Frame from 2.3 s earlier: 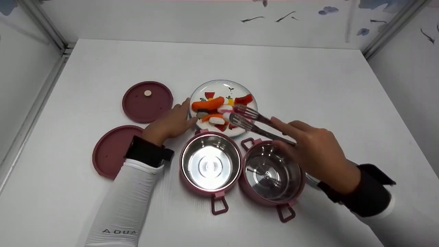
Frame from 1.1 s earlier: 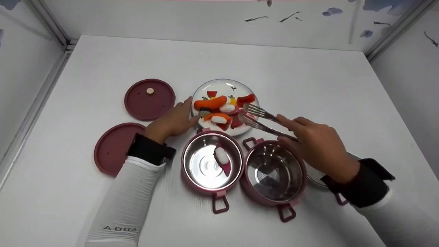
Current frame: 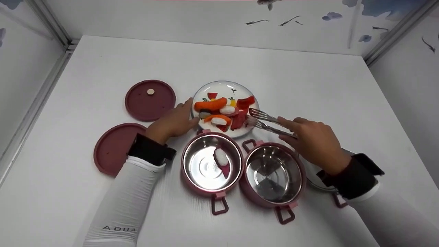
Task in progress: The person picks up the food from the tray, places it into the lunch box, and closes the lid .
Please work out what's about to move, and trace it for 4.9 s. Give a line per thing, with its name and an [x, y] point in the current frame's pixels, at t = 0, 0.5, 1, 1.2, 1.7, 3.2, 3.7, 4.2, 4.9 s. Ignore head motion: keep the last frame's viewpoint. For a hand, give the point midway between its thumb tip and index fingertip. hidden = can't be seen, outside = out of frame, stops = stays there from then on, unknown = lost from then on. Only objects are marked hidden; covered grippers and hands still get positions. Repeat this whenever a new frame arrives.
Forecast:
metal tongs: [289, 131] [288, 130] [289, 132] [290, 133] [287, 137] [290, 125] [287, 123] [285, 123] [283, 126]
small round pink toy food: [251, 121] [251, 121] [249, 122] [249, 121] [240, 122] [198, 157] stops
right hand: [280, 131] [280, 130] [279, 132] [280, 132] [275, 137] [279, 125] [275, 124] [272, 125] [272, 127]

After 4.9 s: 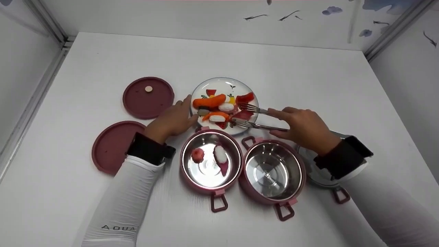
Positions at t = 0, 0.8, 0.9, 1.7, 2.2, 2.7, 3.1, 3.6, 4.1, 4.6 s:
metal tongs: [283, 122] [287, 124] [286, 124] [265, 154] [271, 148] [289, 118] [292, 106] [288, 104] [288, 109] [288, 111]
dark red toy meat slice: [241, 116] [243, 116] [242, 115] [212, 154] [207, 161] stops
right hand: [271, 124] [276, 126] [275, 126] [252, 156] [256, 150] [275, 120] [277, 108] [273, 106] [275, 112] [275, 114]

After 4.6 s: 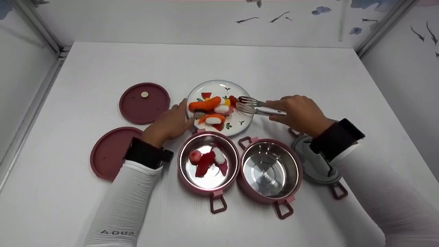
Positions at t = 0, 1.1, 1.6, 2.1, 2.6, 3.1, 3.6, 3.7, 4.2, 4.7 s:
metal tongs: [283, 110] [288, 113] [270, 143] [262, 159] [266, 136] [264, 119] [256, 118] stops
red-orange toy bacon strip: [235, 102] [238, 101] [204, 142] [199, 176] [194, 172] stops
right hand: [270, 113] [279, 114] [259, 144] [251, 161] [254, 140] [252, 122] [245, 122] stops

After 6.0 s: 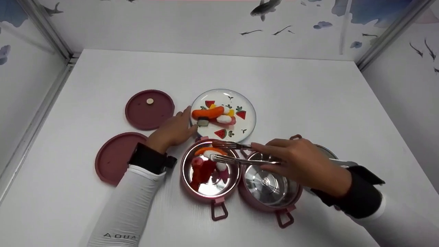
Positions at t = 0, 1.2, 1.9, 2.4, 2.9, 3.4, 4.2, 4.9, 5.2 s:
metal tongs: [271, 156] [277, 129] [270, 124] [273, 128] [281, 135] [278, 161] [279, 144] [270, 115] [266, 113]
orange salmon toy nigiri: [211, 153] [214, 183] stops
pink-topped toy nigiri: [224, 119] [224, 119] [224, 119] [228, 124] [229, 127] [218, 157] [218, 170] stops
right hand: [259, 159] [262, 131] [257, 126] [262, 131] [270, 139] [267, 164] [266, 146] [259, 116] [257, 115]

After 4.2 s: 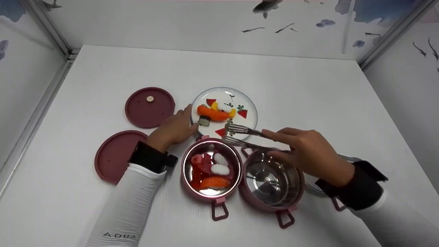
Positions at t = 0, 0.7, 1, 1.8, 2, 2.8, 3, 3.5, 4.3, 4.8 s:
metal tongs: [281, 144] [272, 114] [267, 112] [264, 115] [263, 115] [283, 125] [292, 134] [319, 177] [327, 182] [295, 143]
yellow egg toy nigiri: [224, 108] [224, 108] [224, 108] [224, 108] [223, 108] [236, 112] [241, 117] [262, 154] [266, 168] [266, 169]
right hand: [268, 146] [261, 115] [258, 114] [254, 117] [254, 117] [273, 126] [282, 135] [309, 177] [311, 182] [284, 144]

